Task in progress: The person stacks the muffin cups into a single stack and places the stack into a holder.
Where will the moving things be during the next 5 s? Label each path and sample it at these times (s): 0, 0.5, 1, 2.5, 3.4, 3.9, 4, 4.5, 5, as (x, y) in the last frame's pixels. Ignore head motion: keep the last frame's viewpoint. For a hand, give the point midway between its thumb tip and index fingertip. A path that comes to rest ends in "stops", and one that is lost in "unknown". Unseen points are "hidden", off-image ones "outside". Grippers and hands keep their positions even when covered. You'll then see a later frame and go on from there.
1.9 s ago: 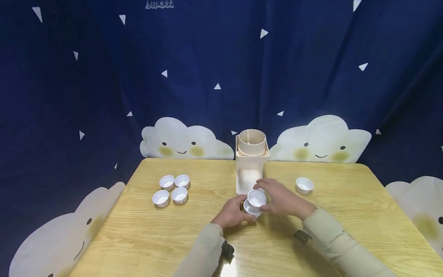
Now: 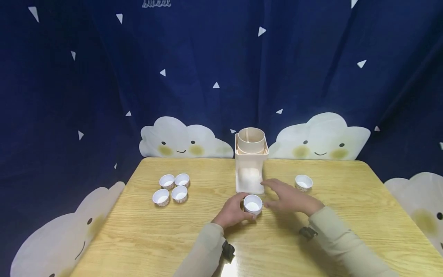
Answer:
right hand: (265, 193) (290, 177) (302, 173) (309, 178) (306, 181) stops

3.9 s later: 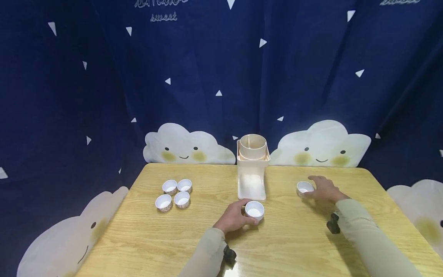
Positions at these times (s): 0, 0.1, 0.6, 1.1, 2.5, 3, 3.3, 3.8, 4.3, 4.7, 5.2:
white paper muffin cup: (305, 189) (305, 189) (304, 188) (306, 187) (296, 185) (285, 187) (281, 189) (268, 196) (259, 203) stops
right hand: (307, 187) (307, 187) (307, 189) (307, 188) (296, 185) (286, 188) (282, 190) (270, 196) (261, 203) stops

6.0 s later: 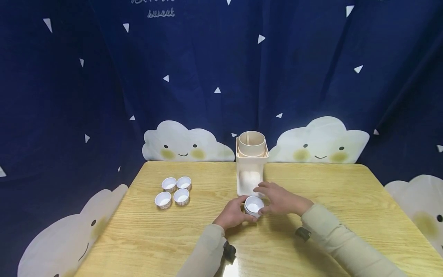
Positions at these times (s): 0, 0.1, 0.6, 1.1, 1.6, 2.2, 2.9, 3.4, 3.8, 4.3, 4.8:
left hand: (258, 209) (258, 209) (258, 209) (253, 205) (239, 197) (222, 202) (191, 195) (166, 191) (166, 196) (167, 200) (168, 201)
right hand: (259, 201) (260, 201) (262, 203) (265, 203) (264, 202) (255, 201) (253, 205) stops

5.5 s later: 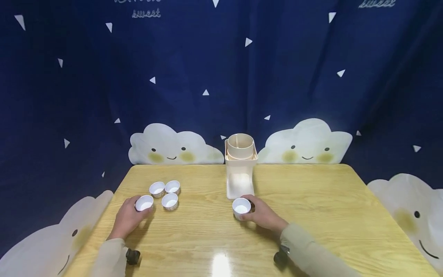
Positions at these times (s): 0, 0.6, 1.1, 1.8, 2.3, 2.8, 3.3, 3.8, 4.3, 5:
white paper muffin cup: (144, 204) (144, 191) (170, 184) (206, 191) (228, 193) (239, 200) (241, 203) stops
left hand: (149, 204) (148, 191) (174, 182) (210, 191) (232, 194) (243, 201) (244, 203) (245, 203) (245, 202) (230, 197)

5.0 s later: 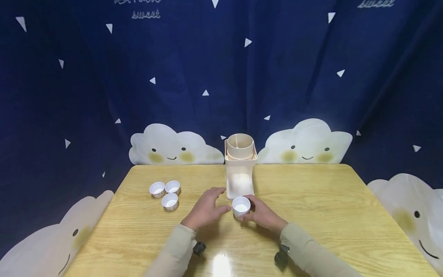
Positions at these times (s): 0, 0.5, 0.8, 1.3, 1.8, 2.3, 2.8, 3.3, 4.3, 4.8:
white paper muffin cup: (170, 202) (170, 202) (170, 202) (170, 200) (170, 201) (175, 203) (180, 201) (195, 198) (228, 193) (236, 196)
left hand: (230, 197) (197, 194) (175, 195) (174, 198) (175, 198) (178, 204) (184, 199) (199, 198) (230, 191) (239, 194)

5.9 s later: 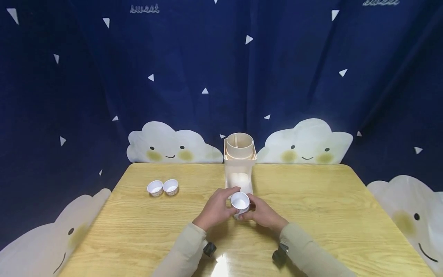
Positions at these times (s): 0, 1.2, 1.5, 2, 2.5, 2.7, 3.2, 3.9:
white paper muffin cup: (155, 188) (155, 188) (155, 188) (155, 188) (155, 187) (155, 188) (149, 187) (168, 183)
left hand: (241, 199) (165, 182) (159, 182) (158, 185) (159, 186) (159, 187) (152, 186) (172, 182)

